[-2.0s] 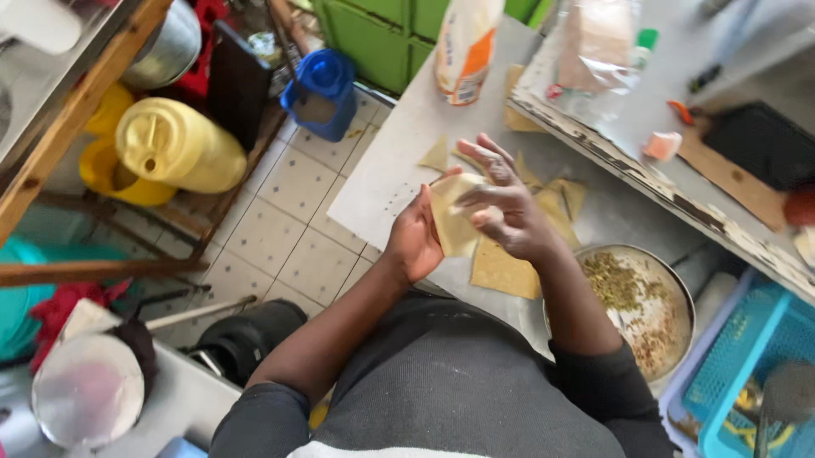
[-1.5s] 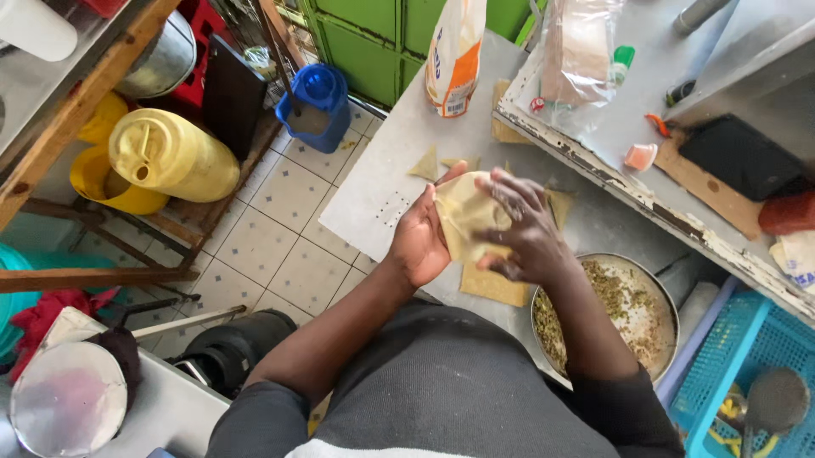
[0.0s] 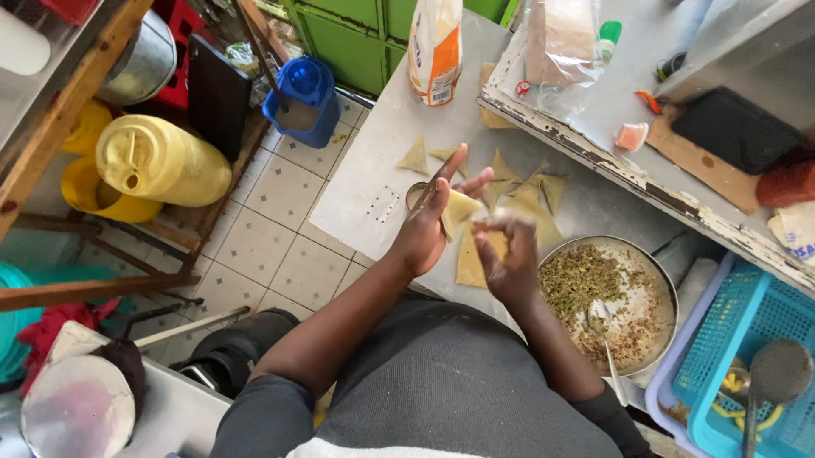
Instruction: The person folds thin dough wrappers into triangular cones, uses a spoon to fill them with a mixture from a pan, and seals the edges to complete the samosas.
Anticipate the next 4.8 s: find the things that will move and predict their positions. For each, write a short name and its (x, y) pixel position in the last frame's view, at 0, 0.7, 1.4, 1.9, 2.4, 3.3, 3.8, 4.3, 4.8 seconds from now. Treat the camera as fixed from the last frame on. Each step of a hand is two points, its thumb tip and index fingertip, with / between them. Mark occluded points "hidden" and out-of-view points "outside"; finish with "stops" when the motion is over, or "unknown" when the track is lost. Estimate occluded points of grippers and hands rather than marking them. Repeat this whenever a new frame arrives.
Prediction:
thin pale yellow dough wrapper: (458, 211) (515, 237) (546, 230) (531, 231) (535, 232) (566, 249) (589, 286) (610, 273) (557, 263)
small metal spoon: (607, 350) (607, 350) (607, 350) (607, 350) (607, 350) hidden hidden (645, 359) (641, 347)
left hand: (442, 185)/(460, 154) (506, 279)/(519, 264) (529, 251)/(552, 215) (518, 223)/(540, 227) (516, 225)/(549, 227) (537, 242)/(569, 229) (552, 328)/(578, 313) (607, 310)/(641, 269) (556, 306)/(576, 267)
right hand: (472, 243)/(483, 230) (545, 232)/(546, 196) (531, 251)/(562, 211) (528, 240)/(557, 203) (545, 238)/(569, 207) (571, 272)/(612, 238) (604, 347)/(609, 328) (667, 379)/(686, 368) (646, 381)/(682, 391)

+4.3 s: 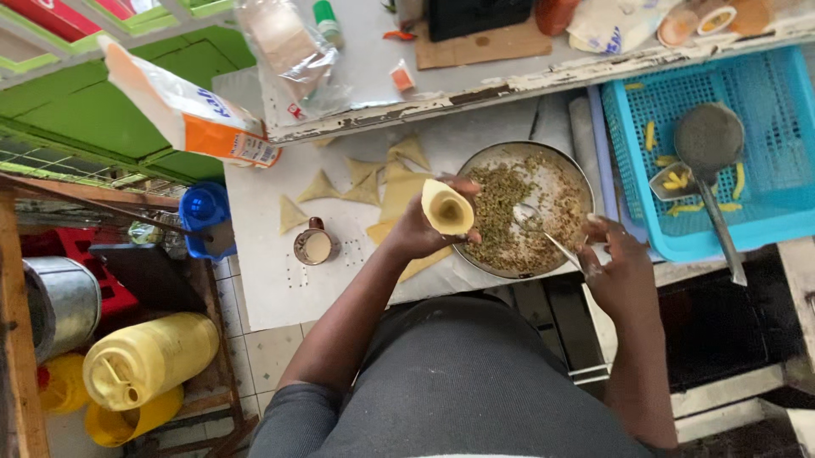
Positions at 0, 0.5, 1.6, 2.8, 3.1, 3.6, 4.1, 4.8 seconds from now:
thin pale yellow dough wrapper: (447, 209) (433, 220) (489, 204) (473, 202) (493, 205) (492, 199) (471, 197) (484, 210)
small metal spoon: (554, 240) (559, 226) (595, 211) (587, 221) (551, 215) (546, 224) (581, 201) (537, 217)
left hand: (466, 241)/(469, 185) (459, 254)/(451, 209) (510, 235)/(504, 194) (493, 228)/(488, 185) (507, 234)/(511, 189) (511, 226)/(513, 173) (494, 230)/(489, 165) (508, 247)/(505, 185)
right hand: (581, 243)/(593, 220) (583, 251)/(616, 235) (651, 222)/(638, 212) (640, 229)/(631, 221) (595, 238)/(586, 222) (587, 252)/(577, 230) (620, 208)/(617, 204) (602, 237)/(589, 235)

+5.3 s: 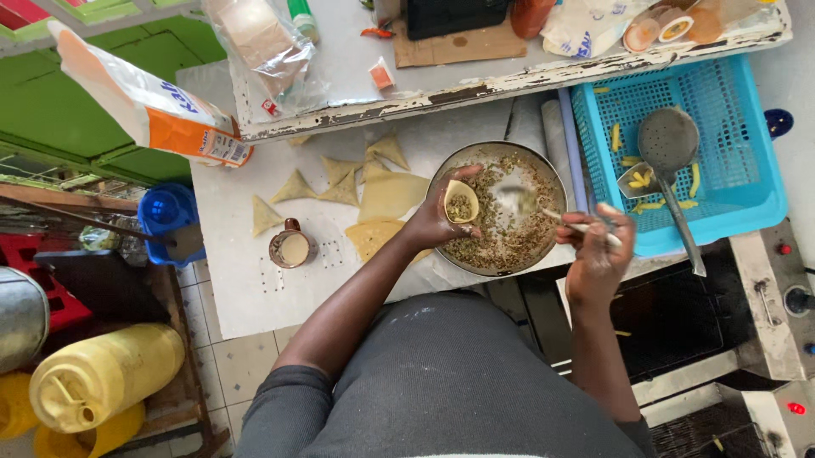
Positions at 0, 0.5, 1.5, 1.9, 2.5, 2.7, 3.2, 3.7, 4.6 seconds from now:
thin pale yellow dough wrapper: (460, 202) (467, 226) (446, 230) (446, 227) (430, 200) (412, 206) (311, 264) (223, 320) (293, 292)
small metal spoon: (556, 216) (523, 241) hidden hidden hidden hidden (514, 253) stops
left hand: (480, 237)/(472, 169) (474, 265)/(486, 181) (463, 256)/(463, 234) (463, 248)/(465, 236) (451, 229)/(447, 211) (435, 244)/(427, 228) (347, 270)/(333, 250) (239, 321)/(232, 298) (308, 291)/(315, 257)
right hand: (598, 228)/(603, 215) (529, 225)/(542, 219) (459, 231)/(453, 192) (460, 234)/(452, 191) (437, 237)/(443, 221) (424, 229)/(420, 221) (321, 282)/(307, 280) (306, 261)/(291, 265) (291, 285)/(290, 277)

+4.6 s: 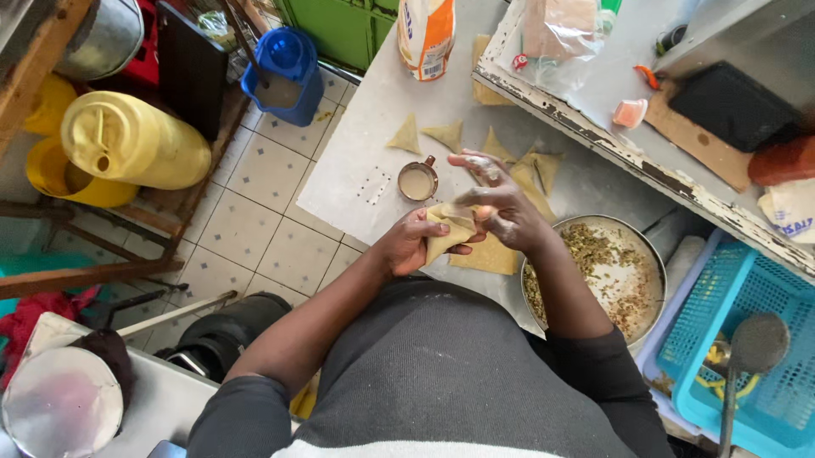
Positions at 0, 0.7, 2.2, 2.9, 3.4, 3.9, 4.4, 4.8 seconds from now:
thin pale yellow dough wrapper: (447, 228) (453, 230) (447, 216) (443, 207) (491, 215) (508, 207) (498, 219) (488, 206)
left hand: (452, 236)/(472, 213) (458, 241)/(478, 215) (462, 232)/(467, 205) (448, 222)/(455, 178) (494, 218)/(496, 195) (501, 224)/(492, 218) (493, 225)/(489, 199) (501, 231)/(504, 181)
right hand: (479, 227)/(456, 215) (486, 251)/(471, 219) (462, 217)/(478, 184) (470, 244)/(477, 227) (518, 213)/(543, 190) (507, 229)/(531, 200) (498, 249)/(542, 200) (518, 233)/(559, 196)

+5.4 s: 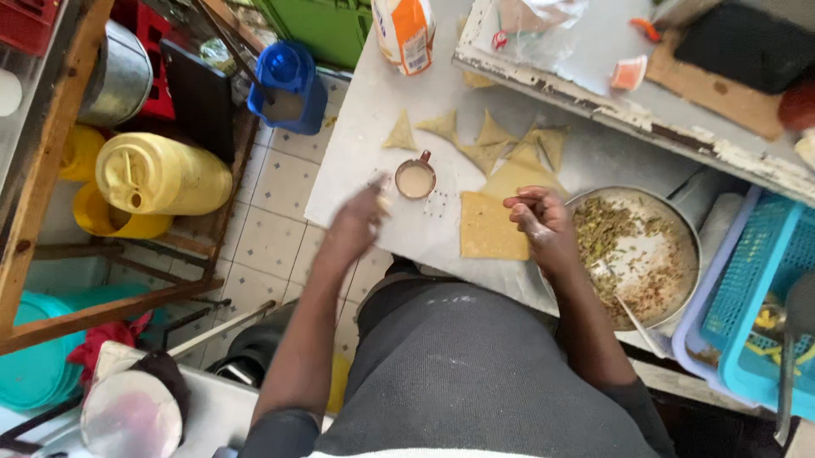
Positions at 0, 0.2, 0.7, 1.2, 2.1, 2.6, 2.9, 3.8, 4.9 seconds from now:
thin pale yellow dough wrapper: (381, 204) (365, 189) stops
thin pale yellow dough wrapper: (522, 177) (522, 177) (514, 182) (517, 187) (531, 226) (473, 214) (421, 209) (342, 207) (425, 198)
left hand: (399, 221)/(400, 196) (366, 205)/(367, 179) (425, 244)/(425, 229) (460, 241)/(462, 234) (473, 185)/(491, 168) (464, 192)/(479, 175) (418, 193)/(432, 187) (341, 183)/(366, 152) (400, 168)/(422, 131)
right hand: (517, 211)/(522, 198) (496, 232)/(505, 209) (530, 212)/(540, 186) (536, 185)/(552, 163) (539, 214)/(563, 198) (482, 221)/(499, 209) (447, 219)/(460, 208) (434, 200)/(427, 184) (508, 199)/(478, 192)

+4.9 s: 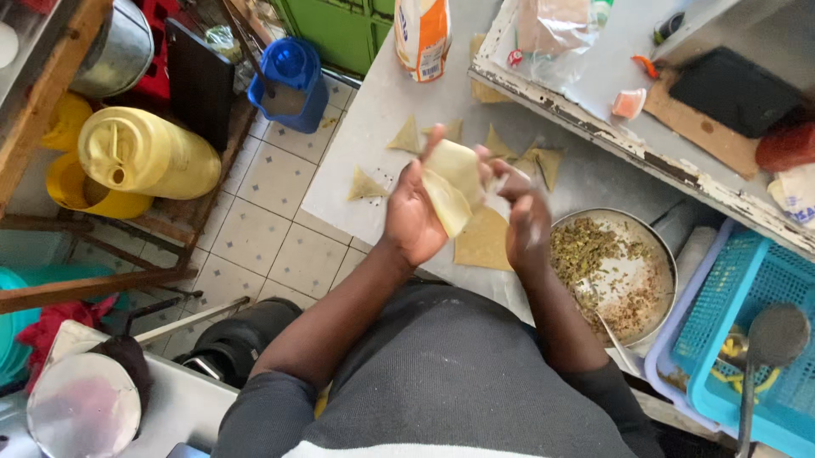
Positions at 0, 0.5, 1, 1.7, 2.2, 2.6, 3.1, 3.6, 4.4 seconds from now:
thin pale yellow dough wrapper: (452, 184) (464, 206) (455, 198) (477, 193) (436, 186) (409, 187) (387, 213) (408, 216) (449, 199)
left hand: (417, 163)/(440, 130) (444, 176)/(473, 152) (440, 170)/(453, 135) (447, 186)/(467, 119) (451, 191)/(440, 168) (401, 168)/(411, 162) (381, 184)/(394, 189) (396, 182)/(408, 180) (446, 169)/(467, 167)
right hand: (520, 199)/(489, 193) (466, 229)/(497, 204) (455, 239)/(451, 234) (491, 203)/(519, 165) (469, 225)/(486, 177) (471, 222)/(443, 204) (438, 206)/(424, 191) (438, 202)/(409, 200) (466, 221)/(477, 177)

